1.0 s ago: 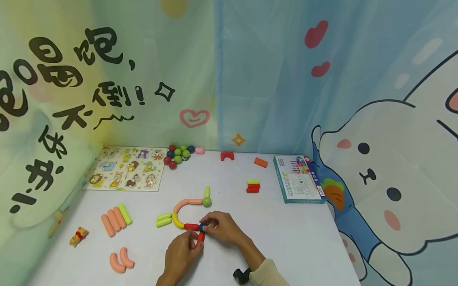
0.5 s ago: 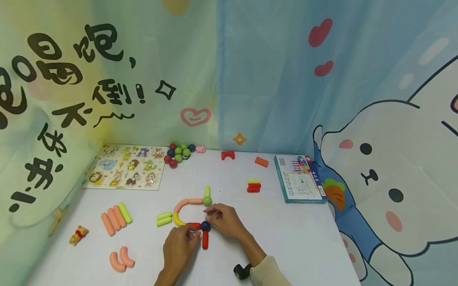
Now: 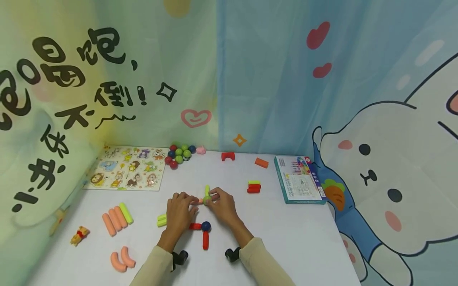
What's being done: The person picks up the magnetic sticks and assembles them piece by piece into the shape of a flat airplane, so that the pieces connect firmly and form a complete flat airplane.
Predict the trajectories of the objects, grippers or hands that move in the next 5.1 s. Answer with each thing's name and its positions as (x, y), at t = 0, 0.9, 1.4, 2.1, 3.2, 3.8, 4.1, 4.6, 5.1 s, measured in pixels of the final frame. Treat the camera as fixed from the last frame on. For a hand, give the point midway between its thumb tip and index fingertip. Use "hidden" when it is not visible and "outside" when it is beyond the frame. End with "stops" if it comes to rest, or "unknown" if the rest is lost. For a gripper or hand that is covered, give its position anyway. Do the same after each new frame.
dark red magnetic ball: (174, 165) (174, 165) (174, 165) hidden (206, 180) stops
left hand: (204, 202) (200, 199) (198, 200) (200, 199) (212, 189) (209, 189) (204, 191) (174, 205) (134, 249)
right hand: (214, 196) (192, 174) (189, 168) (196, 176) (213, 178) (212, 181) (211, 186) (211, 199) (210, 199)

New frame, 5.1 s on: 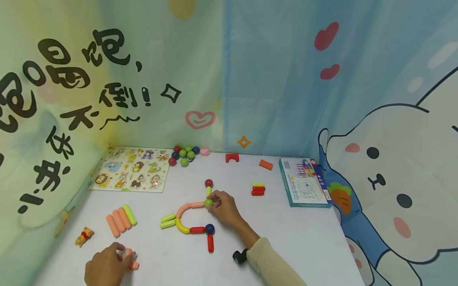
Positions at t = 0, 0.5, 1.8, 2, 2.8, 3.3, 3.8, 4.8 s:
pink curved magnetic stick: (130, 259) (150, 231) (195, 188) (195, 188) (193, 189) (209, 175) (219, 179) hidden
left hand: (138, 251) (162, 224) (201, 186) (198, 189) (200, 203) (203, 198) (216, 182) (214, 183)
right hand: (214, 201) (215, 201) (214, 200) (213, 194) (199, 187) (213, 174) (224, 177) (208, 166)

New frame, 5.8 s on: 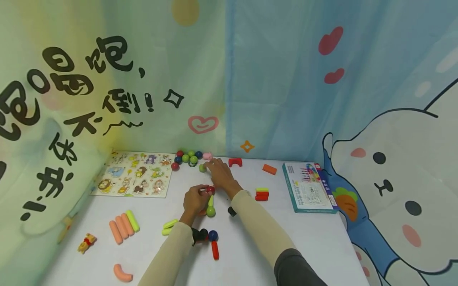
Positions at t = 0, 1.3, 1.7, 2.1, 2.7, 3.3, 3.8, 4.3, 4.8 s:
green magnetic ball: (203, 168) (230, 185) stops
lime green magnetic stick: (133, 221) (133, 221) (133, 221) (133, 221) (131, 217) (144, 210) (211, 193) (229, 195) (229, 196)
left hand: (216, 188) (217, 186) (217, 186) (206, 184) (141, 214) (150, 207) (216, 193) (234, 197) (235, 194)
right hand: (215, 168) (232, 183) stops

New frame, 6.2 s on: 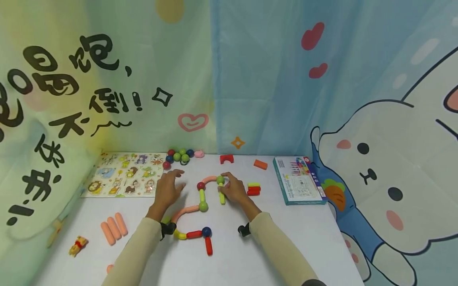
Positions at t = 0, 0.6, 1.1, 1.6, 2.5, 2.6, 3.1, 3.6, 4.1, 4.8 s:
dark red magnetic ball: (167, 165) (167, 168) (177, 178) (219, 205) (225, 206) stops
lime green magnetic stick: (163, 223) (163, 223) (163, 223) (163, 223) (163, 223) (163, 222) (165, 221) (198, 202) (215, 205) (211, 205)
multicolored magnetic stick assembly: (192, 218) (192, 218) (192, 218) (192, 218) (192, 218) (192, 218) (192, 218) (192, 218) (192, 218) (200, 214)
left hand: (191, 178) (178, 168) (185, 177) (225, 202) (205, 203) (192, 206) (172, 219) (205, 201) (222, 202) (214, 202)
right hand: (226, 180) (226, 180) (228, 190) stops

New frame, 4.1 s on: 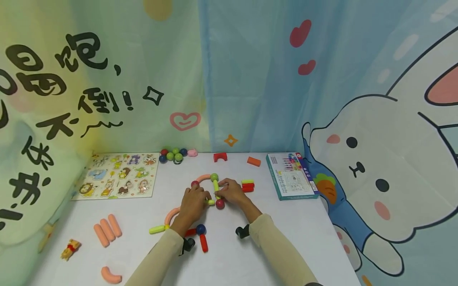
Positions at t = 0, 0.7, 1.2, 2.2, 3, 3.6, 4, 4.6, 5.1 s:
dark red magnetic ball: (220, 204) (218, 203) (217, 204) (214, 202) (216, 196) stops
green magnetic ball: (178, 157) (178, 157) (178, 157) (178, 157) (178, 157) (178, 157) (178, 157) (179, 158) (179, 167)
multicolored magnetic stick assembly: (191, 215) (195, 212) (195, 212) (192, 209) stops
left hand: (216, 199) (208, 200) (206, 201) (191, 228) (187, 227) (181, 194) (181, 164) (187, 160) (189, 163)
right hand: (223, 188) (222, 187) (223, 189) (217, 194) (218, 192) (213, 202) (205, 224) stops

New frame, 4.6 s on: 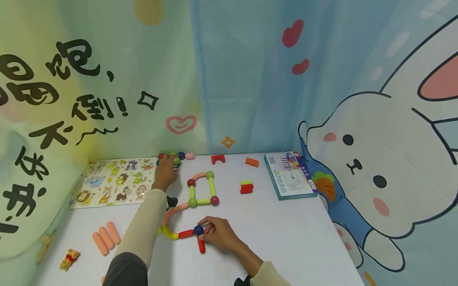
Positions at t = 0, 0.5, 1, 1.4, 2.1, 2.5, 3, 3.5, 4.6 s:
green magnetic ball: (177, 161) (177, 171) (177, 180) (184, 228) (199, 257) stops
pink curved magnetic stick: (107, 285) (107, 285) (107, 285) (107, 285) (107, 285) (107, 285) (107, 285) hidden (181, 266)
left hand: (185, 163) (187, 166) (187, 179) (194, 223) (207, 253) (204, 252) (165, 244) unknown

